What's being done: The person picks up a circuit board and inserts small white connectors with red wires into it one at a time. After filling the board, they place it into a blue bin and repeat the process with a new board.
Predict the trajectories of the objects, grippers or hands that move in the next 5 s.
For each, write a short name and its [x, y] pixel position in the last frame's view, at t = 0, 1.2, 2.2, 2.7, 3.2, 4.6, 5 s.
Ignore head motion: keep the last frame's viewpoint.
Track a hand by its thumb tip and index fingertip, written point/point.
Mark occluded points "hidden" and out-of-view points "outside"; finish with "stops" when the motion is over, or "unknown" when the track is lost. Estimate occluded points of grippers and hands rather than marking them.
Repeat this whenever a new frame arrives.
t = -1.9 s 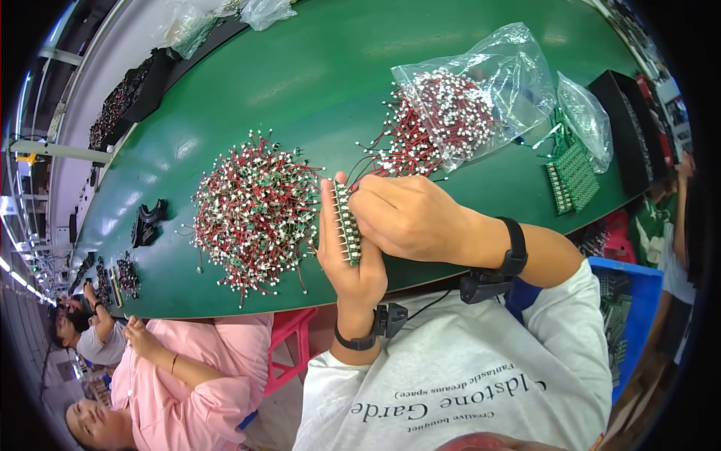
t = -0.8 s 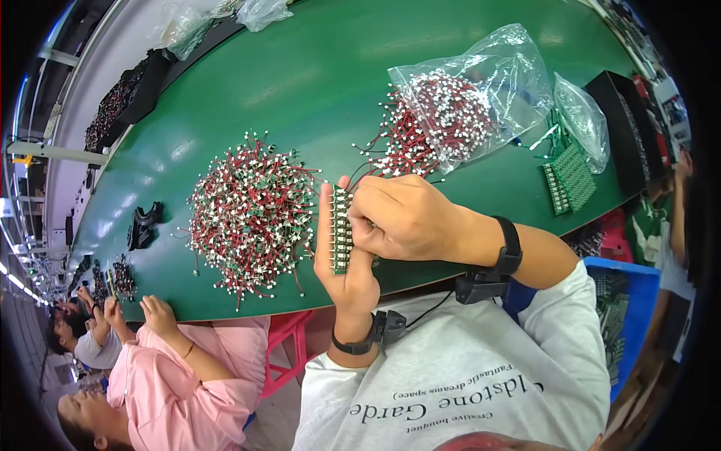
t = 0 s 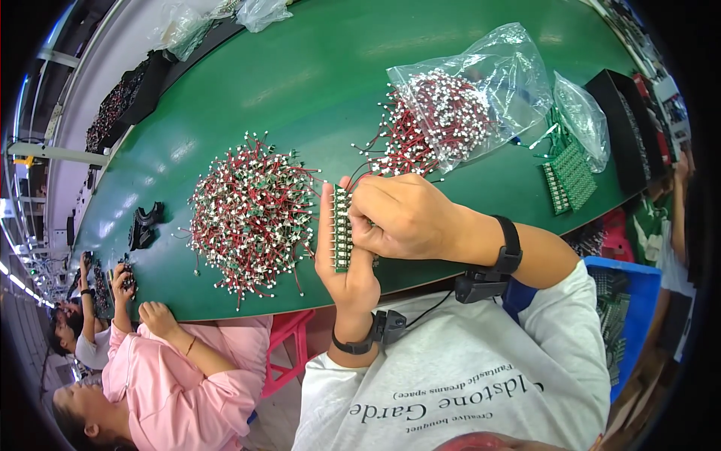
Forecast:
green circuit board panel: [341, 229] [299, 239] [302, 229] [328, 213] [335, 218] [337, 217] [306, 228]
red wire with white connectors: hidden [366, 185] [366, 166] [360, 164] [362, 204] [352, 195] hidden
left hand: [360, 230]/[323, 187] [309, 246]/[266, 203] [310, 242]/[276, 199] [335, 227]/[299, 183] [346, 224]/[309, 178] [348, 228]/[311, 177] [317, 233]/[275, 192]
right hand: [358, 216]/[368, 214] [377, 195]/[375, 185] [362, 142]/[360, 139] [369, 160]/[367, 152] [361, 208]/[361, 202] [356, 202]/[353, 188] [364, 192]/[341, 185]

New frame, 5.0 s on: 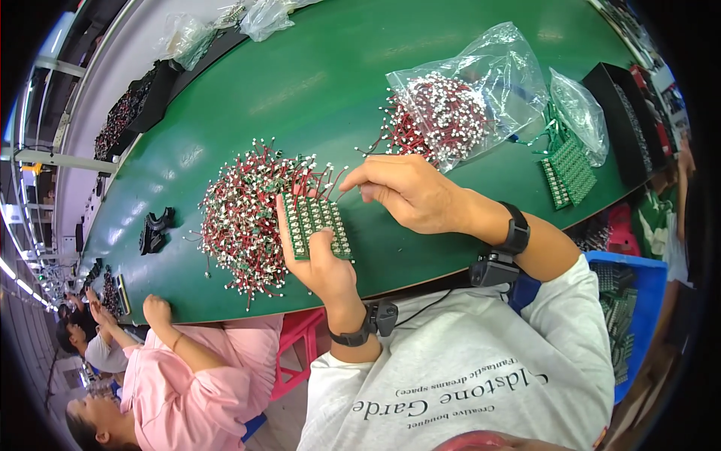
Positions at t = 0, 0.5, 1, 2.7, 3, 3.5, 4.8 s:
green circuit board panel: [317, 227] [330, 224] [340, 217] [318, 214] [330, 214] [348, 219] [336, 221]
left hand: [328, 231]/[287, 193] [338, 229]/[298, 190] [359, 219]/[319, 183] [339, 222]/[304, 181] [336, 220]/[303, 183] [358, 230]/[325, 182] [345, 228]/[314, 184]
right hand: [370, 191]/[349, 184] [369, 199]/[351, 194] [360, 217]/[358, 209] [364, 192]/[340, 181] [374, 171]/[352, 161] [359, 201]/[364, 195] [360, 192]/[363, 195]

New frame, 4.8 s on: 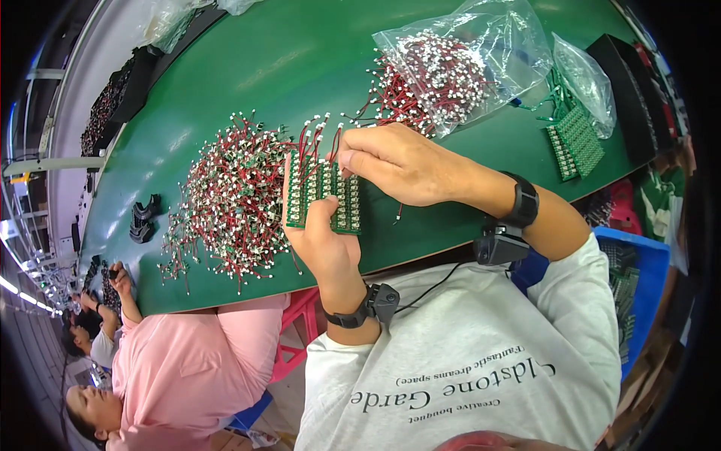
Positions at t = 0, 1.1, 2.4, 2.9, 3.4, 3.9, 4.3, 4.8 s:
green circuit board panel: [323, 194] [338, 198] [289, 219] [334, 195] [356, 190] [353, 182] [347, 189] [341, 193]
red wire with white connectors: [399, 212] hidden [396, 221] [368, 178] [369, 168] [388, 164] [377, 171] hidden
left hand: [333, 202]/[298, 155] [353, 203]/[313, 154] [296, 223]/[272, 190] [340, 203]/[324, 166] [372, 199]/[325, 147] [372, 197]/[335, 147] [371, 199]/[332, 149] [350, 201]/[309, 152]
right hand: [348, 161]/[351, 164] [346, 175]/[349, 167] [405, 213]/[394, 208] [375, 183]/[370, 174] [379, 176]/[376, 166] [382, 184]/[379, 172] [383, 189]/[380, 166] [372, 163]/[376, 148]

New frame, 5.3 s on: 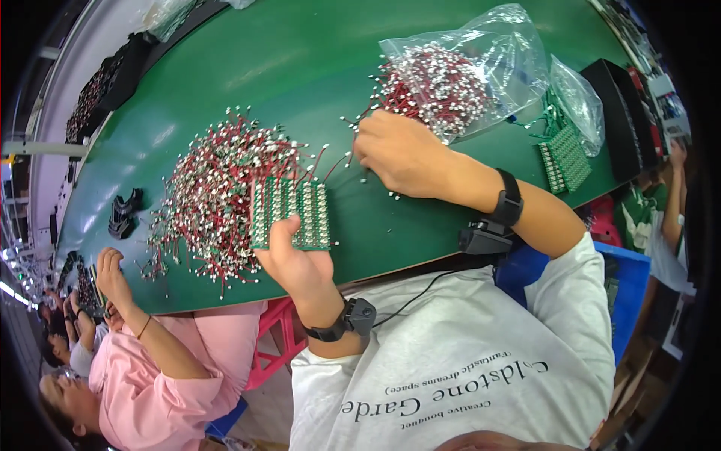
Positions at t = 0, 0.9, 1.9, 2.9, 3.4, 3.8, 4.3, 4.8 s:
green circuit board panel: [291, 214] [323, 195] [325, 198] [276, 219] [297, 202] [314, 203] [321, 200] [315, 202]
red wire with white connectors: [365, 171] [352, 155] [342, 168] hidden hidden hidden hidden hidden
red wire with white connectors: hidden hidden hidden [356, 147] [350, 176] [355, 172] [348, 175] [344, 182]
left hand: [295, 223]/[275, 184] [348, 204]/[323, 171] [349, 204]/[334, 182] [297, 222]/[266, 193] [317, 204]/[289, 172] [339, 203]/[309, 172] [344, 206]/[318, 181] [334, 212]/[312, 184]
right hand: [369, 158]/[369, 150] [357, 173]/[352, 162] [362, 187]/[352, 171] [347, 115]/[346, 110] [356, 174]/[356, 166] [358, 176]/[358, 167] [359, 181]/[357, 169] [355, 183]/[348, 171]

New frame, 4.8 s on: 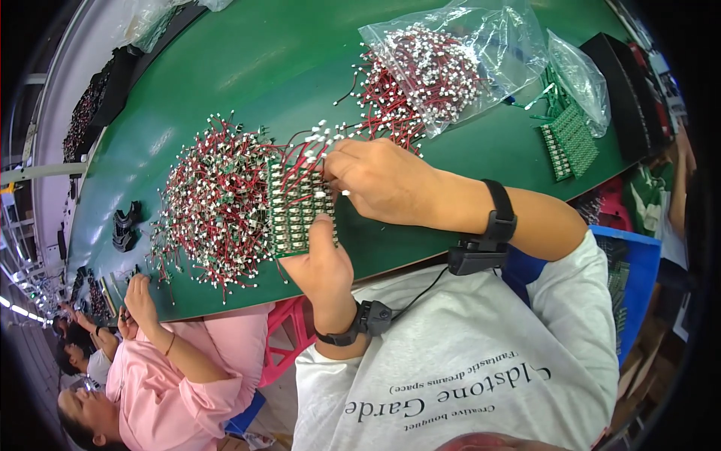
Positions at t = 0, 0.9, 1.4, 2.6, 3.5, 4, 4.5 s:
green circuit board panel: [301, 207] [279, 211] [296, 207] [267, 224] [310, 200] [315, 195] [315, 202]
red wire with white connectors: [330, 184] [315, 166] [327, 153] hidden hidden hidden hidden
red wire with white connectors: hidden hidden hidden [366, 100] [335, 171] [332, 172] [323, 180]
left hand: [322, 216]/[297, 189] [299, 211]/[266, 180] [324, 206]/[288, 181] [289, 222]/[254, 199] [337, 201]/[308, 180] [342, 201]/[310, 174] [339, 205]/[319, 183]
right hand: [342, 183]/[333, 172] [339, 179]/[336, 169] [340, 180]/[343, 169] [375, 92]/[373, 89] [344, 177]/[341, 164] [349, 186]/[345, 167] [349, 178]/[337, 164]

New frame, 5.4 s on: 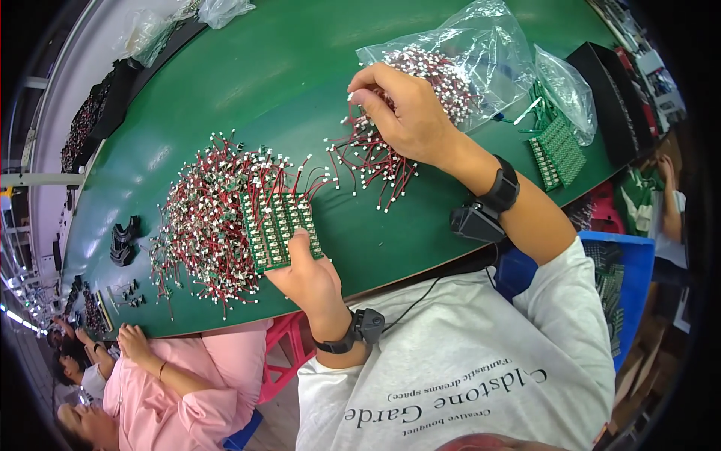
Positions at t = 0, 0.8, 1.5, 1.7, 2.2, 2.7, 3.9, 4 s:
green circuit board panel: [281, 230] [301, 213] [320, 209] [321, 211] [319, 209] [326, 211] [295, 217] [296, 216]
red wire with white connectors: [350, 110] [329, 216] [332, 186] [337, 189] [337, 186] [336, 194] hidden hidden
left hand: [303, 228]/[271, 207] [327, 213]/[311, 195] [350, 211]/[333, 191] [350, 210]/[341, 194] [347, 213]/[339, 196] [346, 218]/[333, 194] [316, 223]/[287, 190] [317, 223]/[288, 189]
right hand: [361, 95]/[357, 90] [337, 221]/[332, 211] [336, 193]/[335, 183] [337, 194]/[338, 185] [338, 197]/[337, 188] [350, 202]/[347, 190] [352, 137]/[348, 129] [352, 139]/[348, 131]

